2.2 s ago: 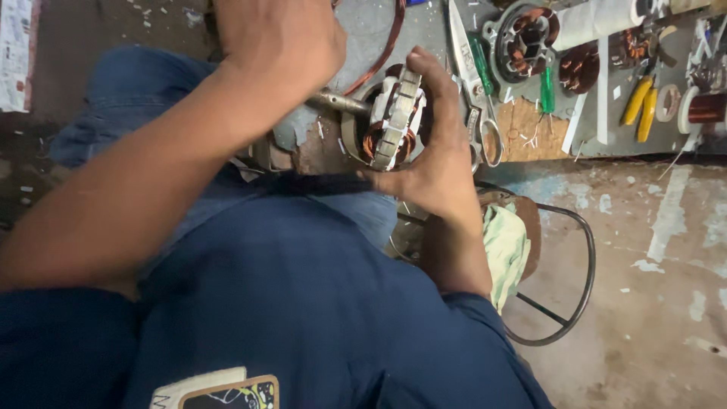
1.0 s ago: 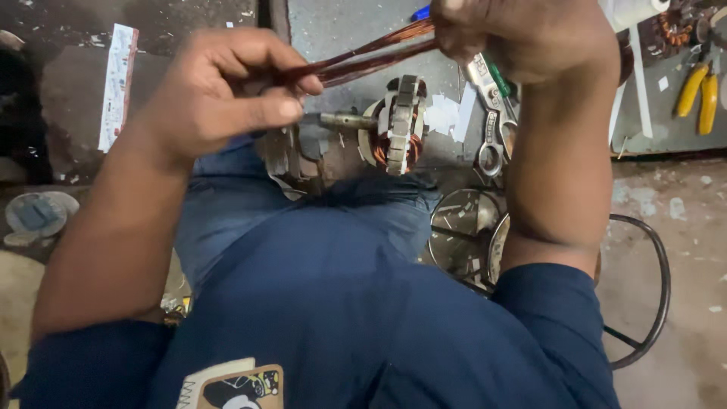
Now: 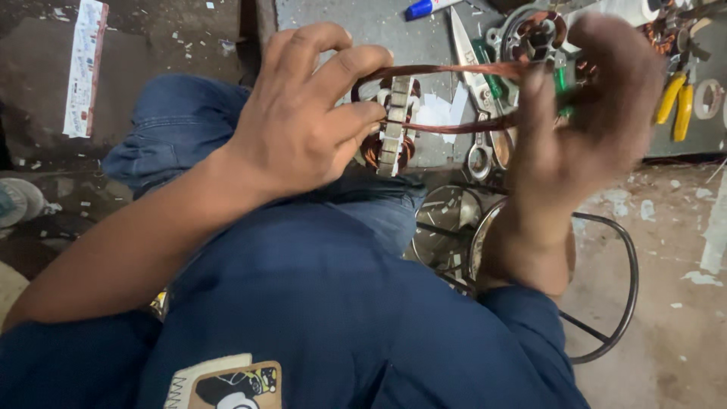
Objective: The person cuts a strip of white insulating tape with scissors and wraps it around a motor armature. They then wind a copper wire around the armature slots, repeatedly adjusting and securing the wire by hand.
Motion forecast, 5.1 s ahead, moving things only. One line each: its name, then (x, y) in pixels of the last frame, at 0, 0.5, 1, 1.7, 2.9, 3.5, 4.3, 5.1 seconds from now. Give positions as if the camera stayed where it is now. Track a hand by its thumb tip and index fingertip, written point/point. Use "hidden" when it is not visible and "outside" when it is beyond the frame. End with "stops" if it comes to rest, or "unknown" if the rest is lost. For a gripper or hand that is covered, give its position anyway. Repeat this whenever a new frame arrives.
copper wire coil: (443, 98) (446, 93) (458, 105) (421, 112) (448, 117) (457, 115) (451, 70) (404, 82)
left hand: (361, 126)/(367, 115) (368, 125)/(372, 105) (380, 89)/(391, 73) (371, 90)/(372, 78) (412, 125)/(411, 116) (413, 123)/(407, 121) (409, 125)/(437, 65) (369, 129)/(370, 116)
right hand: (506, 77)/(512, 69) (424, 130)/(428, 120) (416, 149)/(443, 99) (424, 97)/(432, 87) (479, 97)/(471, 90) (525, 114)/(500, 91) (441, 106)/(425, 108) (410, 131)/(422, 116)

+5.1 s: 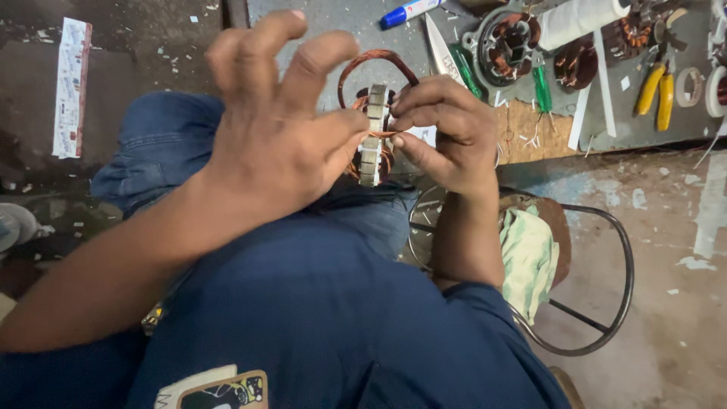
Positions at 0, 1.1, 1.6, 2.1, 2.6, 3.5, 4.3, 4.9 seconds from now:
motor armature with metal shaft: (374, 134) (368, 138) (368, 134) (368, 133) (373, 133) (359, 124) stops
copper wire coil: (378, 91) (367, 91) (371, 89) (387, 96) (396, 114) (389, 130) (390, 135) (374, 135)
left hand: (347, 139)/(347, 127) (359, 141)/(344, 130) (345, 105)/(325, 95) (343, 89)/(356, 64) (340, 99)/(362, 83) (348, 100)/(350, 91) (348, 111)/(346, 100) (336, 111)/(340, 97)
right hand: (388, 138)/(399, 123) (382, 141)/(394, 128) (399, 148)/(386, 134) (359, 201)/(381, 73) (353, 187)/(392, 66) (435, 164)/(433, 65) (413, 129)/(416, 114) (388, 123)/(390, 110)

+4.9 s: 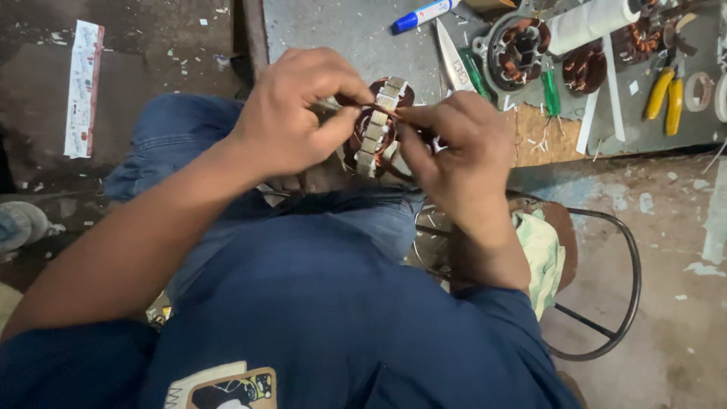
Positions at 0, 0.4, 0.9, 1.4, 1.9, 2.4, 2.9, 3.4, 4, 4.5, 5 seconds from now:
motor armature with metal shaft: (378, 126) (379, 126) (378, 125) (393, 111) (397, 111) (395, 110) (394, 112) (394, 108) (377, 110) (365, 112) (379, 117)
copper wire coil: (392, 139) (392, 145) (399, 156) (407, 163) (405, 167) (405, 166) (403, 166) (408, 164) (394, 161) (386, 144) (377, 117)
left hand: (356, 113)/(361, 100) (348, 113)/(360, 103) (373, 139)/(383, 99) (382, 136)/(402, 115) (381, 139)/(406, 115) (378, 137)/(407, 117) (376, 139)/(405, 118) (375, 144)/(403, 115) (381, 149)/(396, 129) (372, 175)/(372, 168) (369, 146)/(360, 138)
right hand: (406, 128)/(410, 115) (405, 129)/(416, 124) (416, 156)/(431, 153) (432, 158)/(433, 157) (436, 166)/(433, 177) (430, 177)/(438, 173) (423, 182)/(442, 176) (435, 184)/(443, 161) (470, 160)/(437, 172) (408, 188)/(404, 178) (386, 123)/(401, 102)

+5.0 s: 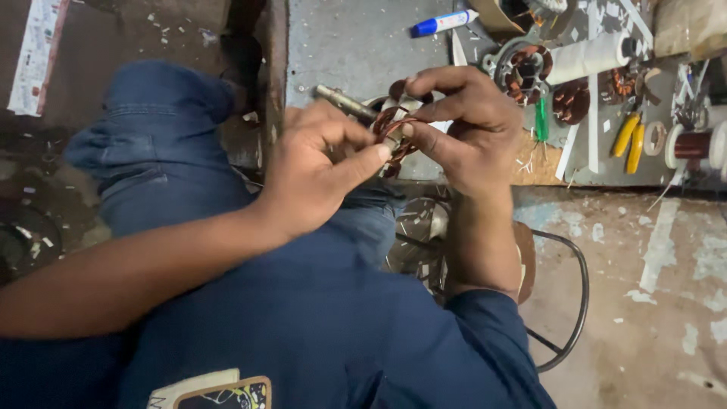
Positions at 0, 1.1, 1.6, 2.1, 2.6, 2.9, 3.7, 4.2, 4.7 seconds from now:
motor armature with metal shaft: (396, 127) (395, 135) (393, 131) (393, 138) (388, 124) (418, 87) stops
copper wire coil: (392, 127) (392, 157) (396, 149) (395, 133) (389, 123) (414, 90) stops
large steel scissors: (459, 51) (459, 51) (459, 51) (459, 51) (459, 51) (459, 51) (494, 133) (420, 208) (405, 198)
small white insulating tape piece: hidden hidden hidden hidden hidden hidden hidden (433, 123) (447, 132)
left hand: (384, 153)/(374, 145) (341, 156)/(340, 149) (347, 156)/(342, 149) (342, 166)/(360, 157) (338, 182)/(358, 140) (344, 176)/(353, 140) (413, 168)/(400, 165) (430, 133)/(443, 79) (430, 138)/(441, 120)
right hand: (402, 134)/(419, 117) (389, 156)/(407, 157) (396, 158)/(421, 157) (398, 168)/(422, 159) (463, 140)/(466, 131) (396, 185)/(424, 148) (483, 188)/(507, 171) (383, 241)/(403, 227) (366, 232)/(393, 215)

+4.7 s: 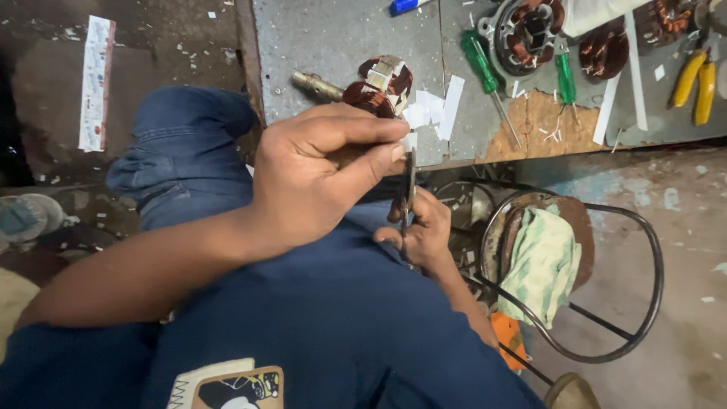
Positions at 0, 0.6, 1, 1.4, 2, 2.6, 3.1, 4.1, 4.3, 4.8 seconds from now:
motor armature with metal shaft: (378, 91) (378, 91) (378, 91) (378, 91) (378, 91) (378, 91) (383, 114) (383, 125) (382, 123) (388, 123)
copper wire coil: (368, 100) (368, 100) (368, 100) (368, 100) (368, 100) (368, 100) (381, 112) (382, 128) (382, 127) hidden
large steel scissors: (408, 199) (412, 191) (394, 191) (399, 188) (429, 71) stops
small white insulating tape piece: (408, 142) (402, 141) (405, 145) (400, 153) (388, 182) (391, 186) (406, 146) hidden hidden hidden
left hand: (391, 151)/(398, 131) (385, 149)/(395, 128) (386, 155)/(398, 135) (388, 159)/(396, 139) (368, 192)/(380, 181) (367, 197)/(374, 182) (373, 166)/(363, 131) (376, 185)/(366, 146) (377, 185)/(368, 155) (378, 158)/(364, 147)
right hand: (372, 237)/(401, 215) (388, 251)/(399, 222) (376, 250)/(385, 219) (371, 236)/(388, 227) (423, 190)/(420, 168) (406, 206)/(404, 176) (415, 153)/(413, 136) (390, 156)/(433, 84) (390, 158)/(433, 89) (369, 194)/(423, 90)

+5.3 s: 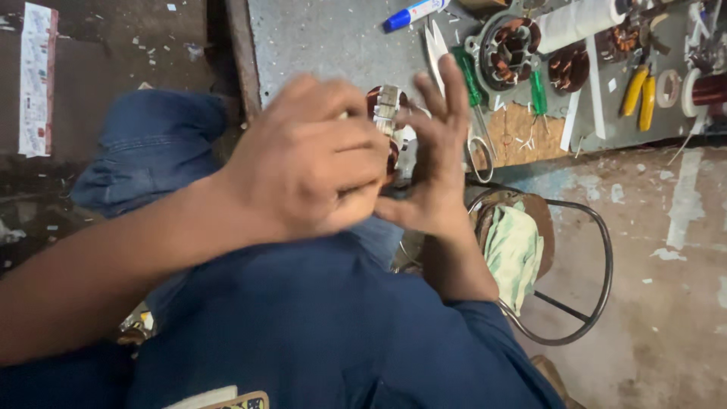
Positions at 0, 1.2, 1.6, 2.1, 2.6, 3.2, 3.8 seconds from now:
motor armature with metal shaft: (386, 125) (380, 141) (379, 149) (380, 148) (383, 143) (384, 140) (386, 148)
left hand: (368, 183)/(366, 172) (361, 169)/(358, 150) (355, 170)/(359, 145) (357, 167)/(367, 144) (368, 164)/(374, 139) (371, 166)/(366, 157) (370, 171)/(367, 152)
right hand: (362, 195)/(402, 114) (397, 147)/(407, 141) (398, 158)/(409, 152) (402, 151)/(413, 146) (395, 171)/(411, 146) (400, 159)/(412, 168) (406, 165)/(416, 172)

